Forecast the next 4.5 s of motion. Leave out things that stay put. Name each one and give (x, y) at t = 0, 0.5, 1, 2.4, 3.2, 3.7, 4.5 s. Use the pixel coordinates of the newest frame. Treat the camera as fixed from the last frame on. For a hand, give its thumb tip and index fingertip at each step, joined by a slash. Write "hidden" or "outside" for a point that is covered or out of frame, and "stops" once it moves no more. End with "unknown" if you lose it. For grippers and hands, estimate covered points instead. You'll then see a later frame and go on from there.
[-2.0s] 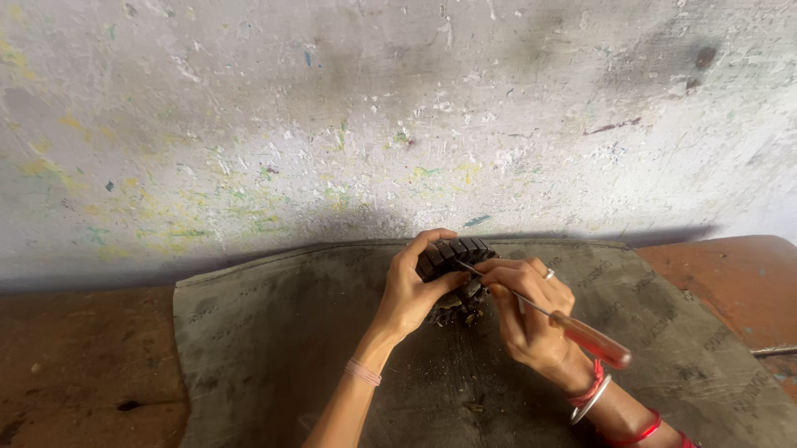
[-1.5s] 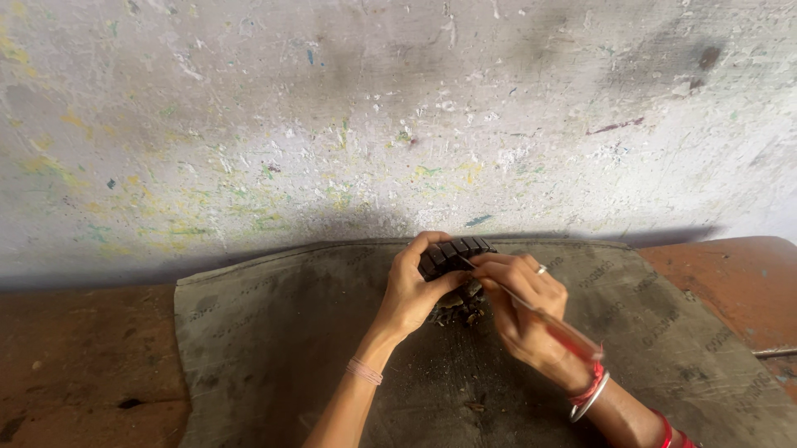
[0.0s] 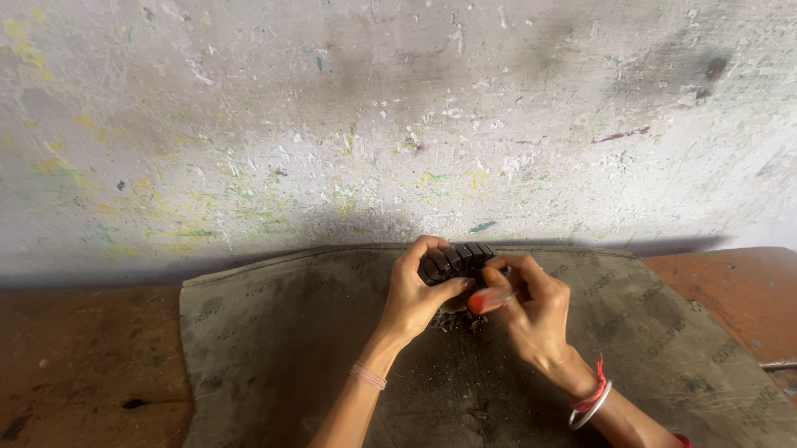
red-handled screwdriver: (496, 296) (490, 306) (532, 322) (489, 314) (582, 298) (542, 257) (529, 259)
small dark insulation scrap: hidden hidden hidden hidden (533, 280) (486, 405) (486, 405)
left hand: (469, 282)/(454, 257) (472, 285)/(459, 260) (474, 288)/(461, 256) (476, 289)/(465, 265) (464, 284)/(459, 258) (462, 281)/(457, 250) (432, 268)/(424, 245)
right hand: (500, 270)/(495, 265) (472, 275)/(482, 269) (507, 271)/(504, 283) (475, 277)/(485, 266) (548, 267)/(540, 278) (532, 241)/(518, 238) (519, 252)/(514, 244)

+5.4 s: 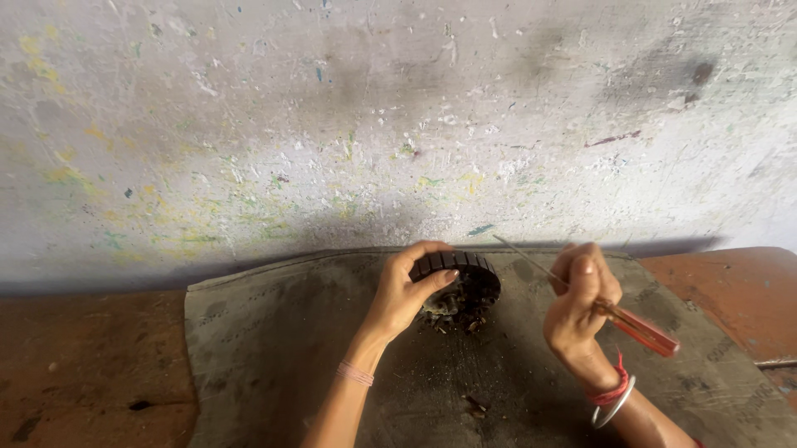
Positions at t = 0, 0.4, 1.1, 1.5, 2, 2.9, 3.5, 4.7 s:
red-handled screwdriver: (598, 305) (586, 297) (562, 287) (571, 280) (511, 330) (522, 334) (516, 339) (499, 293)
left hand: (456, 275)/(455, 257) (462, 280)/(457, 256) (454, 272)/(450, 250) (456, 275)/(452, 251) (459, 277)/(427, 217) (463, 279)/(462, 256) (464, 279)/(460, 252) (458, 274)/(455, 246)
right hand: (587, 254)/(563, 272) (528, 266)/(519, 256) (504, 275)/(490, 268) (512, 271)/(496, 272) (469, 289)/(462, 281) (479, 299)/(479, 290) (474, 297)/(474, 290) (463, 265)/(460, 256)

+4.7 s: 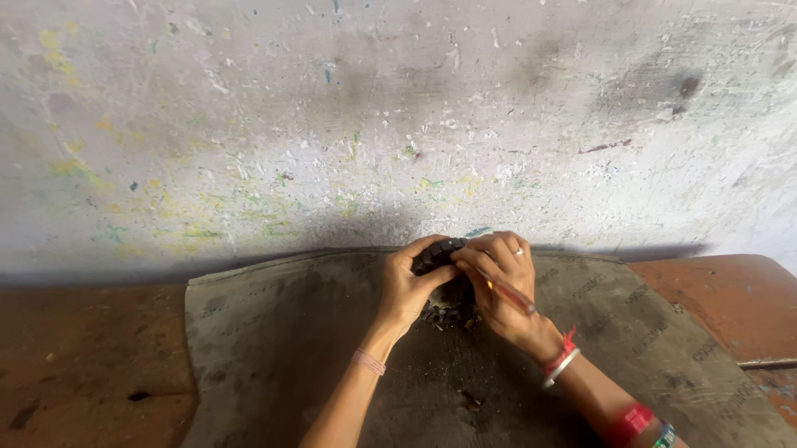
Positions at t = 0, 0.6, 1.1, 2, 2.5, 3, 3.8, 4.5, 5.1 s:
round black slotted motor stator: (445, 273) (447, 292) (446, 286) (459, 299) stops
red-handled screwdriver: (494, 286) (485, 289) (492, 288) (537, 236) (521, 247) (523, 248) (518, 256) (523, 259) (540, 240)
left hand: (455, 270)/(453, 242) (455, 273)/(456, 249) (455, 273)/(448, 239) (443, 263)/(446, 257) (421, 253)/(441, 248) (420, 253)/(424, 247) (430, 255)/(434, 276) (454, 273)/(453, 266) (462, 282)/(447, 252)
right hand: (460, 260)/(458, 251) (459, 267)/(459, 258) (464, 266)/(458, 254) (498, 243)/(487, 243) (497, 245)/(480, 247) (491, 244)/(479, 247) (488, 251)/(482, 247) (486, 254)/(477, 250) (495, 240)/(484, 242)

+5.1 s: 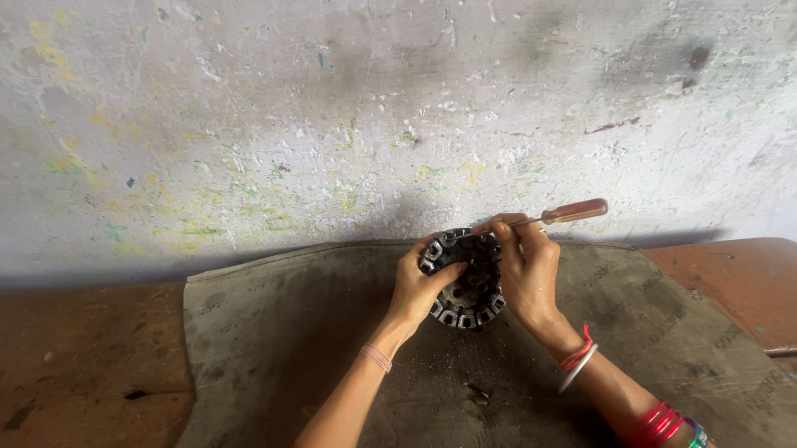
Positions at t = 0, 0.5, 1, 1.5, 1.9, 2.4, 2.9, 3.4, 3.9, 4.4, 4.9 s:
red-handled screwdriver: (544, 218) (517, 235) (539, 239) (516, 244) (550, 244) (548, 236) (536, 234) (505, 267) (506, 263) (528, 237) (511, 248)
left hand: (464, 267)/(449, 237) (464, 268)/(434, 228) (418, 245)/(429, 237) (415, 242)/(437, 234) (424, 245)/(424, 235) (433, 242)/(442, 237) (433, 242)/(449, 237) (435, 241)/(450, 238) (432, 239)/(449, 237) (434, 241)/(451, 241) (434, 241)/(448, 231)
right hand: (497, 220)/(485, 223) (483, 234)/(472, 233) (498, 226)/(484, 226) (476, 236)/(467, 235) (502, 223)/(490, 229) (501, 229)/(496, 231) (490, 232)/(485, 230) (474, 240)/(469, 241) (475, 246)/(471, 240) (487, 227)/(477, 229) (476, 242)/(469, 235)

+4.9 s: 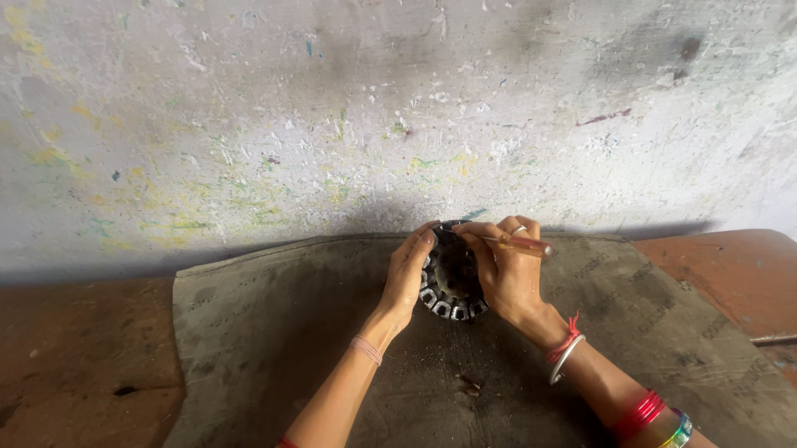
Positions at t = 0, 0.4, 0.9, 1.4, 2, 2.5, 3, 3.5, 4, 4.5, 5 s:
red-handled screwdriver: (504, 240) (496, 255) (527, 234) (519, 243) (516, 248) (519, 238) (521, 236) (514, 237) (531, 232) (509, 250) (552, 227)
left hand: (428, 234)/(442, 224) (431, 232)/(443, 222) (432, 234)/(449, 230) (440, 238)/(450, 236) (443, 243)/(449, 238) (452, 253)/(454, 247) (450, 254)/(453, 244) (449, 253)/(453, 243) (452, 254)/(456, 248) (448, 254)/(453, 251) (450, 254)/(452, 255)
right hand: (470, 235)/(463, 228) (463, 239)/(458, 234) (486, 222)/(475, 224) (482, 234)/(474, 231) (480, 238)/(472, 234) (480, 229)/(470, 224) (483, 224)/(472, 225) (478, 231)/(471, 224) (491, 228)/(482, 224) (476, 238)/(465, 230) (508, 218)/(500, 217)

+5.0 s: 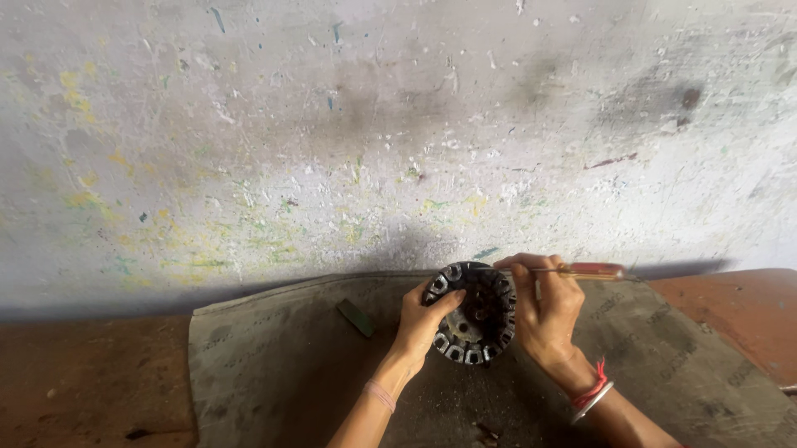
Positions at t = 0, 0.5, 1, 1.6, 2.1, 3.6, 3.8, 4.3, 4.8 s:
round black slotted motor stator: (471, 312) (468, 312) (467, 309) (473, 311) (469, 310) (450, 305) (451, 306) (452, 303) (462, 298)
red-handled screwdriver: (562, 270) (546, 276) (527, 277) (571, 261) (558, 273) (548, 321) (543, 328) (531, 332) (513, 343)
left hand: (461, 294)/(463, 295) (462, 292)/(463, 291) (446, 282)/(458, 292) (432, 274)/(435, 273) (465, 321)/(452, 282) (457, 299)/(444, 275) (457, 301)/(445, 279) (455, 300)/(446, 270) (465, 305)/(457, 275)
right hand: (518, 260)/(510, 260) (507, 267)/(498, 264) (496, 268)/(490, 262) (527, 258)/(519, 261) (512, 268)/(504, 267) (494, 295)/(487, 296) (493, 305)/(488, 305) (489, 303)/(471, 300) (475, 307)/(472, 303)

